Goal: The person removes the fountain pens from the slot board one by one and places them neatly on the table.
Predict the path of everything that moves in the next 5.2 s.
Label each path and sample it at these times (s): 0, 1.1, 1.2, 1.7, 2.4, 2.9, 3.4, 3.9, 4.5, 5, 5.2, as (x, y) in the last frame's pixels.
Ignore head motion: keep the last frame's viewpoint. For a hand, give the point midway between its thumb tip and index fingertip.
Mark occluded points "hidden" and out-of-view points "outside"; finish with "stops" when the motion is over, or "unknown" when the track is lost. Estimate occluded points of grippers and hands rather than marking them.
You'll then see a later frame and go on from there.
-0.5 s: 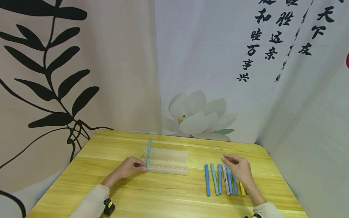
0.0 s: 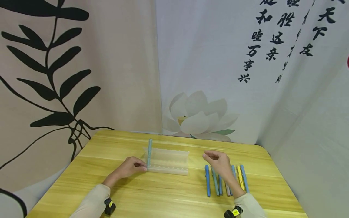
light teal fountain pen: (149, 153) (149, 153) (149, 153) (149, 153) (149, 153) (150, 153) (152, 149) (161, 147) (175, 147) (187, 148) (191, 148)
right hand: (200, 154) (165, 154) (163, 155) (154, 156) (146, 157) (146, 157) (148, 152) (157, 150) (171, 149) (183, 150) (187, 151)

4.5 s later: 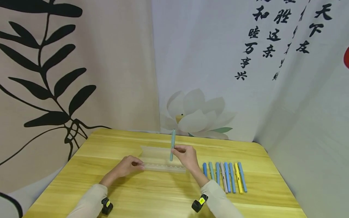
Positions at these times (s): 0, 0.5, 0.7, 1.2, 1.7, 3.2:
light teal fountain pen: (173, 145) (184, 146) (189, 146) (200, 148) (214, 151) (249, 171)
right hand: (169, 148) (181, 149) (185, 149) (197, 151) (211, 154) (246, 173)

